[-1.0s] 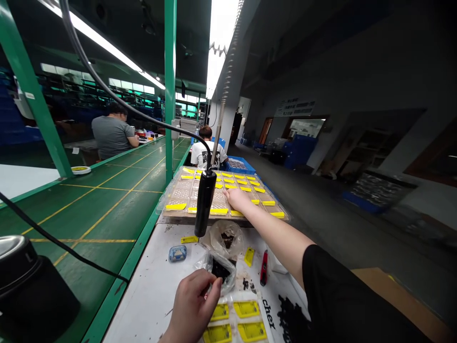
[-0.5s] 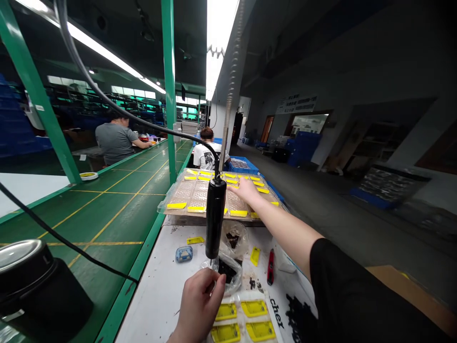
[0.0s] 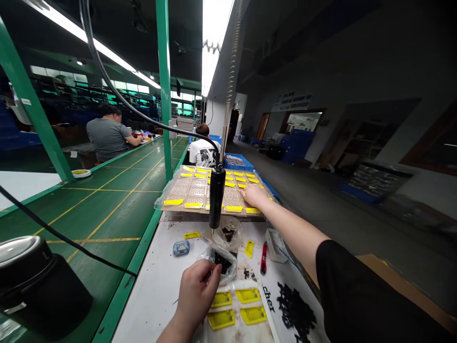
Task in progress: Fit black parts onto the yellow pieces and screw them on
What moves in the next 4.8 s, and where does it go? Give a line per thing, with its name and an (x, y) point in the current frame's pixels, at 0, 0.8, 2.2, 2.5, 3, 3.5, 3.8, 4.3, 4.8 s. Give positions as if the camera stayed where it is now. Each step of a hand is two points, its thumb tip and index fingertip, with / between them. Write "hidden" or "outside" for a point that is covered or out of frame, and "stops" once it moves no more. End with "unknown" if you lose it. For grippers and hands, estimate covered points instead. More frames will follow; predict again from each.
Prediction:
yellow plastic piece: hidden hidden (278, 338) outside (263, 342) stops
yellow plastic piece: hidden (263, 191) (287, 341) (283, 334) outside outside stops
left hand: (218, 265)/(217, 279) (215, 262)/(213, 273) outside outside outside/(224, 342) outside/(223, 341) stops
right hand: (241, 196)/(243, 192) (259, 198)/(262, 195) (269, 341)/(264, 330) (267, 331)/(269, 330) outside/(275, 341) outside/(270, 332) outside/(270, 331) outside/(269, 331) outside/(268, 330)

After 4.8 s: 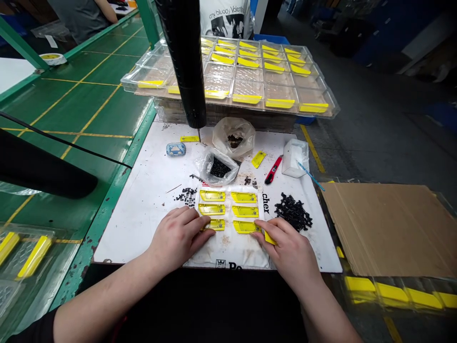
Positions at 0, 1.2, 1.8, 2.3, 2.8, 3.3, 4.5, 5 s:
yellow plastic piece: hidden hidden hidden hidden (225, 249) (218, 243) stops
yellow plastic piece: (269, 237) (269, 236) (267, 235) (279, 241) (234, 259) (284, 254) (247, 247) (247, 245)
left hand: (212, 230)/(209, 220) (212, 228)/(210, 219) (212, 228)/(209, 220) (201, 241)/(204, 235) (213, 281)/(212, 257) (203, 251)/(211, 243) (210, 250)/(212, 237) (210, 248)/(210, 236)
right hand: (257, 232)/(254, 222) (256, 232)/(254, 221) (255, 231)/(254, 220) (264, 235)/(261, 218) (212, 258)/(209, 248) (269, 240)/(259, 236) (259, 255)/(253, 243) (258, 250)/(254, 239)

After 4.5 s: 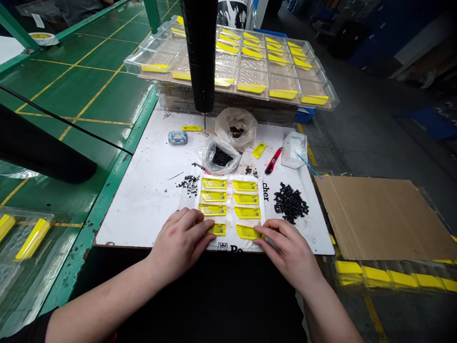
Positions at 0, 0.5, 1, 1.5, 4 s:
right hand: (259, 238)/(253, 227) (257, 233)/(254, 224) (256, 233)/(255, 223) (257, 233)/(256, 224) (274, 229)/(274, 223)

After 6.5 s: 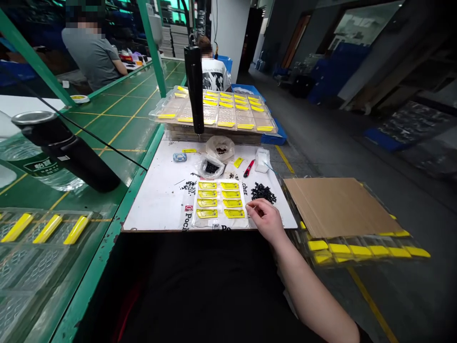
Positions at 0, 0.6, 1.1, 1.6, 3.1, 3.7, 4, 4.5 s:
right hand: (246, 207)/(246, 208) (247, 207)/(245, 206) (247, 211)/(244, 208) (248, 210)/(247, 211) (251, 204)/(251, 200) (251, 205)/(252, 204) (257, 207)/(252, 212) (258, 209)/(253, 211)

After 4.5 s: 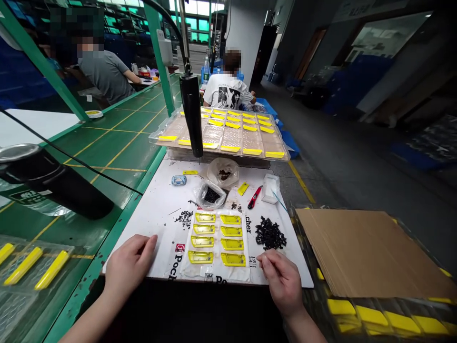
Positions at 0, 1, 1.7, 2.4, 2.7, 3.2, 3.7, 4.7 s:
thin blue brush: (280, 202) (282, 190) (295, 192) (250, 216) (250, 215) (250, 216) (250, 222) (248, 222)
left hand: (153, 238)/(151, 247) (206, 198)/(206, 202) (209, 200)/(209, 204) stops
right hand: (264, 261)/(257, 263) (282, 190)/(285, 189) (297, 188)/(307, 188) (253, 213)/(256, 207) stops

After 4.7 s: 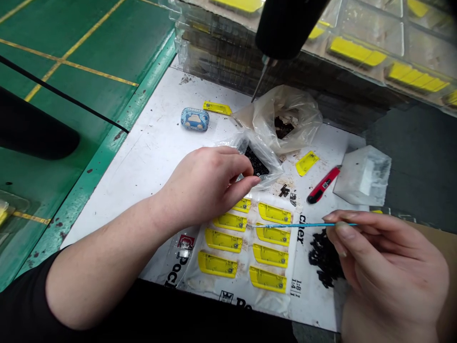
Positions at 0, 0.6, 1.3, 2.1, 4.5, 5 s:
thin blue brush: (303, 225) (305, 233) (309, 224) (313, 229) (296, 239) (292, 262)
right hand: (332, 227)/(350, 217) (337, 230)/(353, 222) (331, 225)/(349, 219) (338, 228)/(354, 223) (325, 239)/(337, 228) (321, 251)/(333, 254)

